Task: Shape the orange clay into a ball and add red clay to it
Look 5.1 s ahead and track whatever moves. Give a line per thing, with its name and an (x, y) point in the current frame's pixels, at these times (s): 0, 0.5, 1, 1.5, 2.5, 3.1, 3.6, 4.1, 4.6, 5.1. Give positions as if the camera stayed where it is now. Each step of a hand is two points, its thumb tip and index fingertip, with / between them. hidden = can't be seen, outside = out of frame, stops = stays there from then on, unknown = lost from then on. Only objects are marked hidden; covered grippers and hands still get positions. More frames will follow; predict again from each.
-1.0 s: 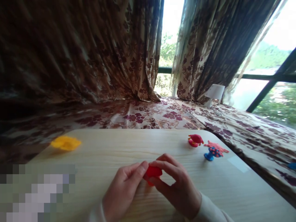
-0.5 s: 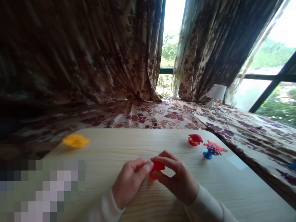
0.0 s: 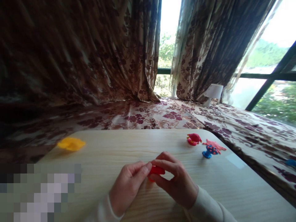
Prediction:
flattened red clay piece: (157, 170) (154, 166) (152, 163) (152, 164) (156, 168) (151, 165) (152, 167) (153, 167) (154, 171) (150, 163)
left hand: (152, 164)/(160, 167) (150, 162)/(158, 164) (151, 165)/(154, 160) (150, 166)/(153, 163) (151, 163)/(159, 168) (145, 158)/(151, 169) (149, 163)/(155, 167) (151, 165)/(157, 166) (150, 163)/(158, 167) (149, 162)/(153, 165)
right hand: (151, 174)/(146, 168) (152, 176)/(148, 159) (154, 167)/(148, 162) (155, 167)/(150, 163) (151, 172)/(146, 167) (155, 170)/(150, 160) (153, 171)/(149, 162) (152, 173)/(147, 162) (151, 175)/(144, 169) (154, 170)/(147, 160)

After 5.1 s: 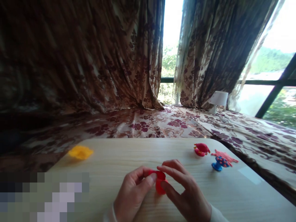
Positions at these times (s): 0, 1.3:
flattened red clay piece: (158, 175) (157, 188)
left hand: (157, 174)/(161, 177) (163, 176)/(169, 189)
right hand: (162, 183)/(155, 172) (160, 192)/(152, 171)

